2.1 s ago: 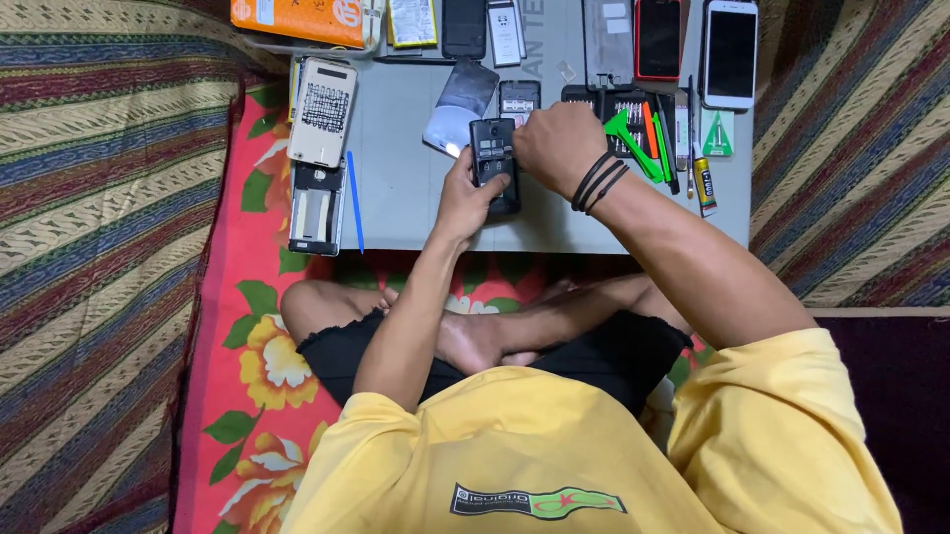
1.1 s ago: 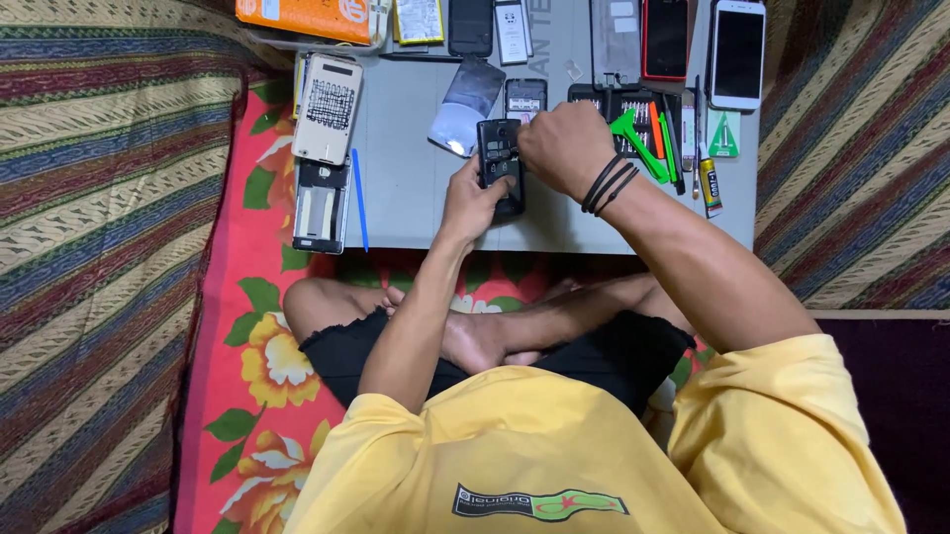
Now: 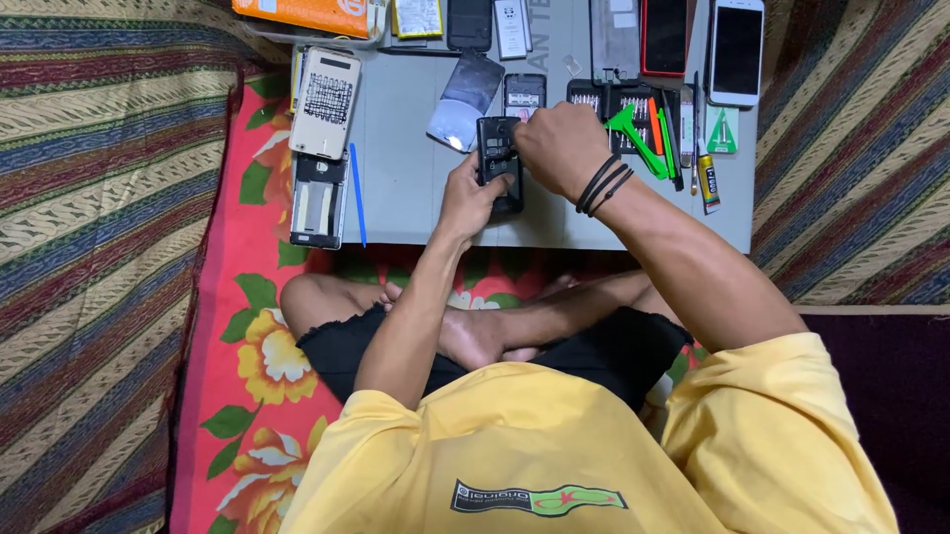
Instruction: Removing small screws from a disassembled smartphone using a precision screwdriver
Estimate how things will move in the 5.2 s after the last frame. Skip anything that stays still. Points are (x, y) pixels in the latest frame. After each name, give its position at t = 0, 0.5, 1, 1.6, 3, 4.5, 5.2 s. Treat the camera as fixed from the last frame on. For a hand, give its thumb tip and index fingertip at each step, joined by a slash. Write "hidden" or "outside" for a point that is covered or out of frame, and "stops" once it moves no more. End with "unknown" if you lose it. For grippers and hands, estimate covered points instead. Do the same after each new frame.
right hand: (540, 141)/(538, 134) (541, 142)/(544, 140) (541, 141)/(549, 142) (534, 144)/(537, 134) (510, 153)/(509, 151) (502, 149)/(519, 142) (507, 157)/(527, 148)

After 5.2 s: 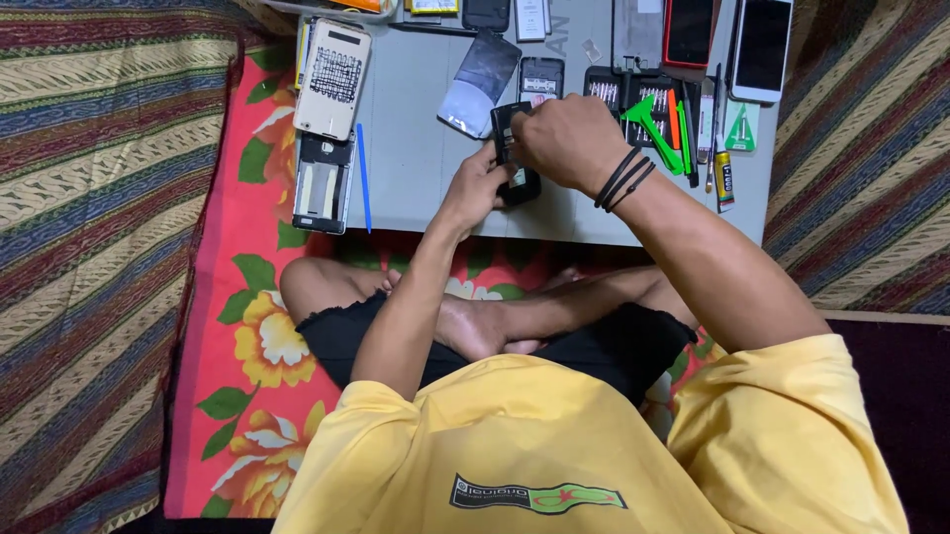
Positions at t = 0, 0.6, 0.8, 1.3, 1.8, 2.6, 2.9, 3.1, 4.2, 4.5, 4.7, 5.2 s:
black smartphone with back cover removed: (511, 154) (509, 154) (509, 155) (509, 154) (509, 154) (509, 153) (509, 153) (509, 152) (552, 201) (538, 216) stops
copper-colored precision screwdriver: hidden hidden hidden hidden hidden hidden hidden hidden (622, 200) (601, 212) stops
left hand: (511, 169)/(521, 157) (510, 167)/(521, 152) (508, 170)/(518, 153) (510, 166)/(522, 153) (508, 157)/(518, 160) (509, 156)/(522, 154) (509, 153)/(521, 155) (506, 159)/(520, 157) (505, 172)/(546, 161) (487, 148)/(543, 118) (481, 152)/(540, 124) (480, 150)/(542, 130)
right hand: (521, 142)/(542, 134) (518, 148)/(532, 130) (518, 137)/(529, 132) (516, 151)/(539, 139) (520, 140)/(538, 140) (521, 143)/(538, 141) (517, 147)/(540, 145) (518, 147)/(544, 146) (581, 214)/(607, 213) (569, 227)/(588, 220) (566, 228)/(581, 214) (575, 221)/(588, 215)

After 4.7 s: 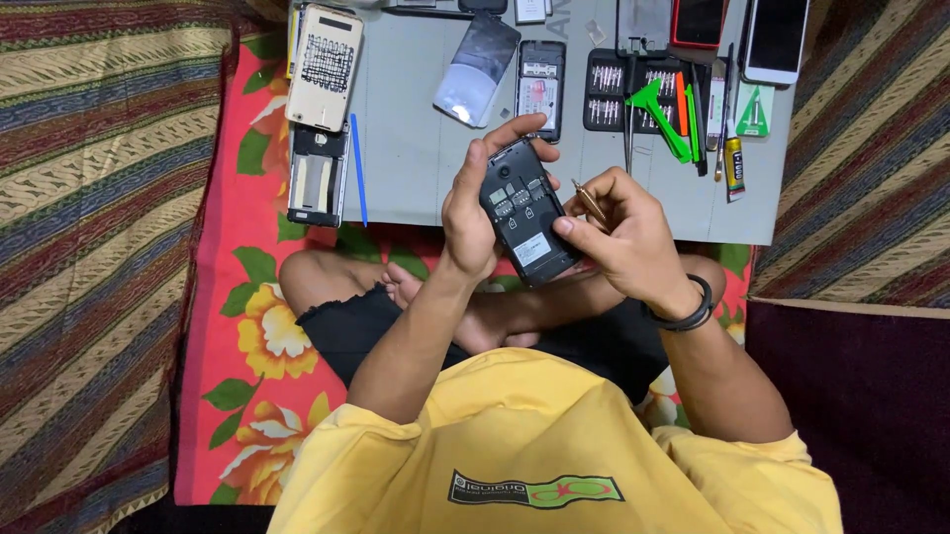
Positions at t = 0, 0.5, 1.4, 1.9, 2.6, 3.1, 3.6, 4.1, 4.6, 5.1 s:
copper-colored precision screwdriver: (591, 206) (592, 205) (591, 223) (592, 220) (549, 223) (532, 232) (534, 231) (520, 231) stops
left hand: (470, 145)/(532, 115) (469, 144)/(535, 121) (469, 142)/(533, 124) (467, 148)/(529, 134) (467, 148)/(522, 141) (471, 155)/(525, 146) (472, 160)/(519, 146) (469, 159)/(524, 150) stops
right hand: (561, 222)/(577, 208) (571, 215)/(584, 210) (571, 246)/(576, 223) (559, 243)/(579, 223) (558, 228)/(554, 215) (544, 235)/(548, 217) (536, 228)/(568, 220) (542, 239)/(551, 226) (556, 229)/(563, 223) (544, 235)/(559, 216)

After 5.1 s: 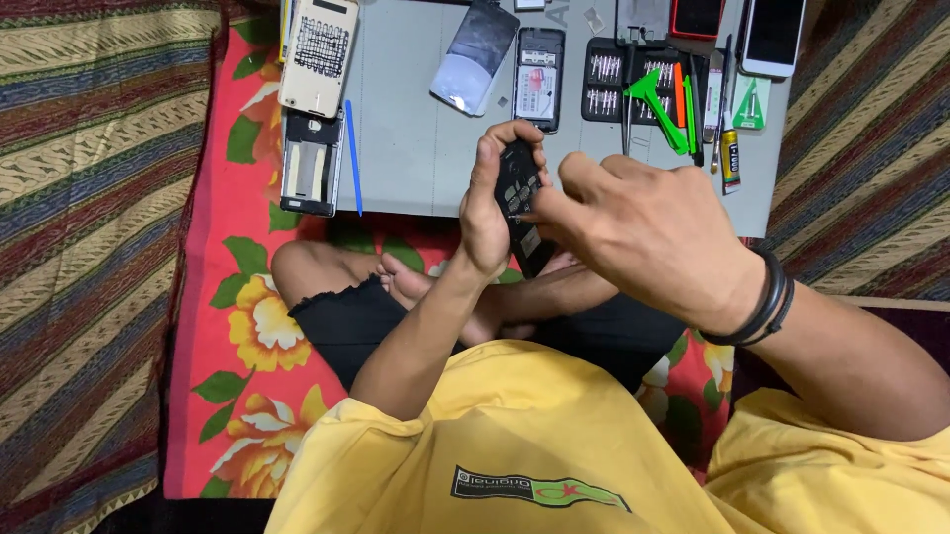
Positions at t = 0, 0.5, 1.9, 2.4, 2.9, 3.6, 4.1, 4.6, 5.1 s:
right hand: (551, 223)/(567, 203) (544, 213)/(564, 187) (568, 209)/(572, 212) (570, 201)/(574, 200) (556, 214)/(582, 205) (565, 224)/(563, 205) (560, 220)/(580, 217) (543, 222)/(587, 226) (537, 246)/(566, 221)

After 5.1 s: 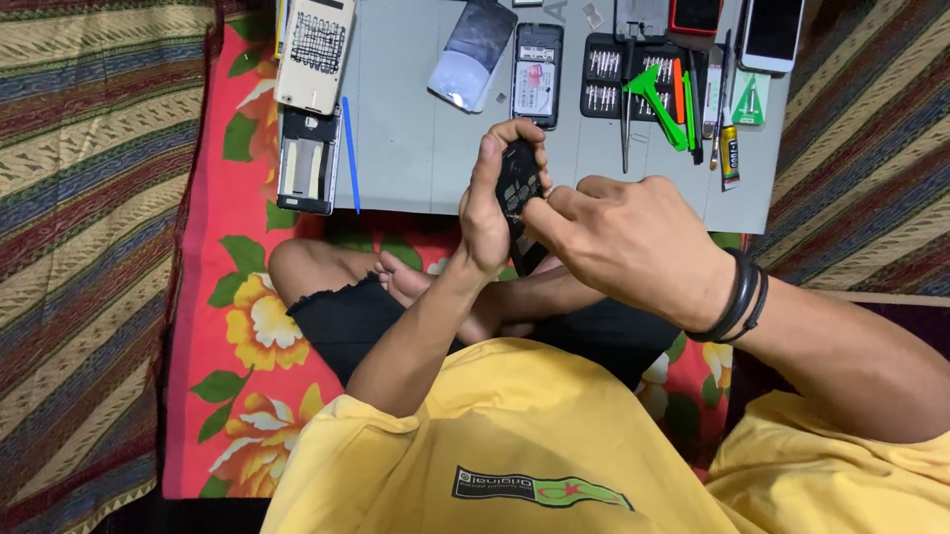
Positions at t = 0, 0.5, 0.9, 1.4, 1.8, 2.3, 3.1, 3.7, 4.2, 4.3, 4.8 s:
black smartphone with back cover removed: (521, 203) (521, 203) (528, 212) (532, 215) stops
copper-colored precision screwdriver: (528, 217) (531, 217) (535, 178) (526, 182) (529, 181) (535, 183) hidden hidden hidden hidden hidden
left hand: (486, 142)/(538, 135) (485, 138)/(540, 132) (472, 142)/(546, 141) (470, 145)/(559, 144) (477, 145)/(562, 140) (484, 147)/(568, 147) (489, 145)/(570, 140) (490, 145)/(568, 139) (493, 145)/(573, 143) (490, 143)/(568, 139) (492, 145)/(565, 138)
right hand: (536, 244)/(565, 220) (544, 216)/(568, 208) (545, 178)/(564, 167) (551, 186)/(558, 168) (567, 178)/(568, 158) (573, 166)/(564, 152) (567, 162)/(561, 152) (559, 166)/(563, 151) (561, 176)/(578, 164) (550, 185)/(567, 163) (549, 193)/(550, 155)

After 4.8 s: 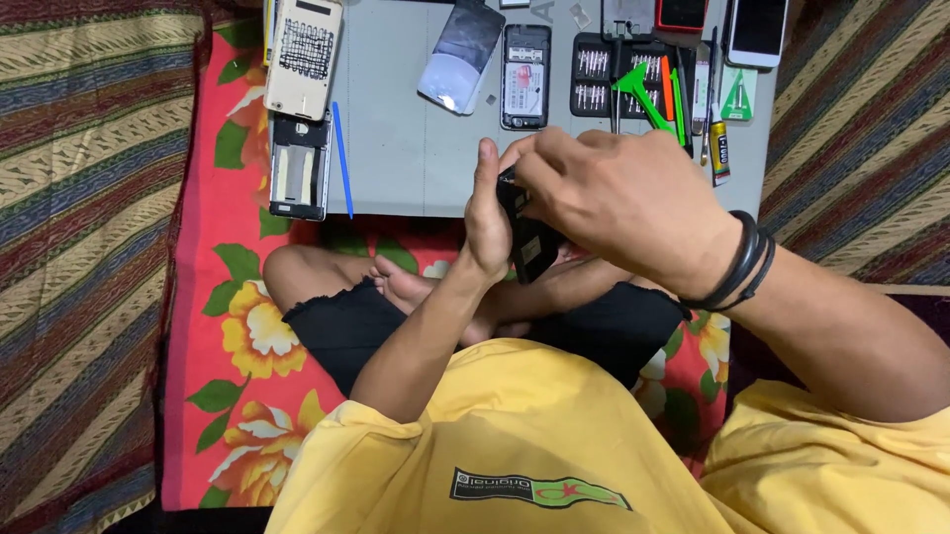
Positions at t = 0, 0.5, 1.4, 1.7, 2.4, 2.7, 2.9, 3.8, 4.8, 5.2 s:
copper-colored precision screwdriver: hidden hidden hidden hidden hidden hidden (531, 177) (574, 174) (562, 165) (557, 165)
left hand: (484, 147)/(557, 139) (485, 147)/(562, 144) (491, 147)/(559, 146) (495, 147)/(561, 143) (495, 148)/(557, 142) (492, 146)/(555, 139) (493, 144)/(556, 139) (488, 152)/(561, 144) (493, 160)/(533, 156) (496, 160)/(533, 161)
right hand: (541, 195)/(541, 156) (546, 182)/(559, 168) (548, 186)/(539, 162) (543, 188)/(532, 158) (537, 183)/(554, 176) (535, 184)/(538, 165) (545, 170)/(565, 166) (574, 170)/(602, 164) (568, 157)/(611, 166) (576, 155)/(595, 155)

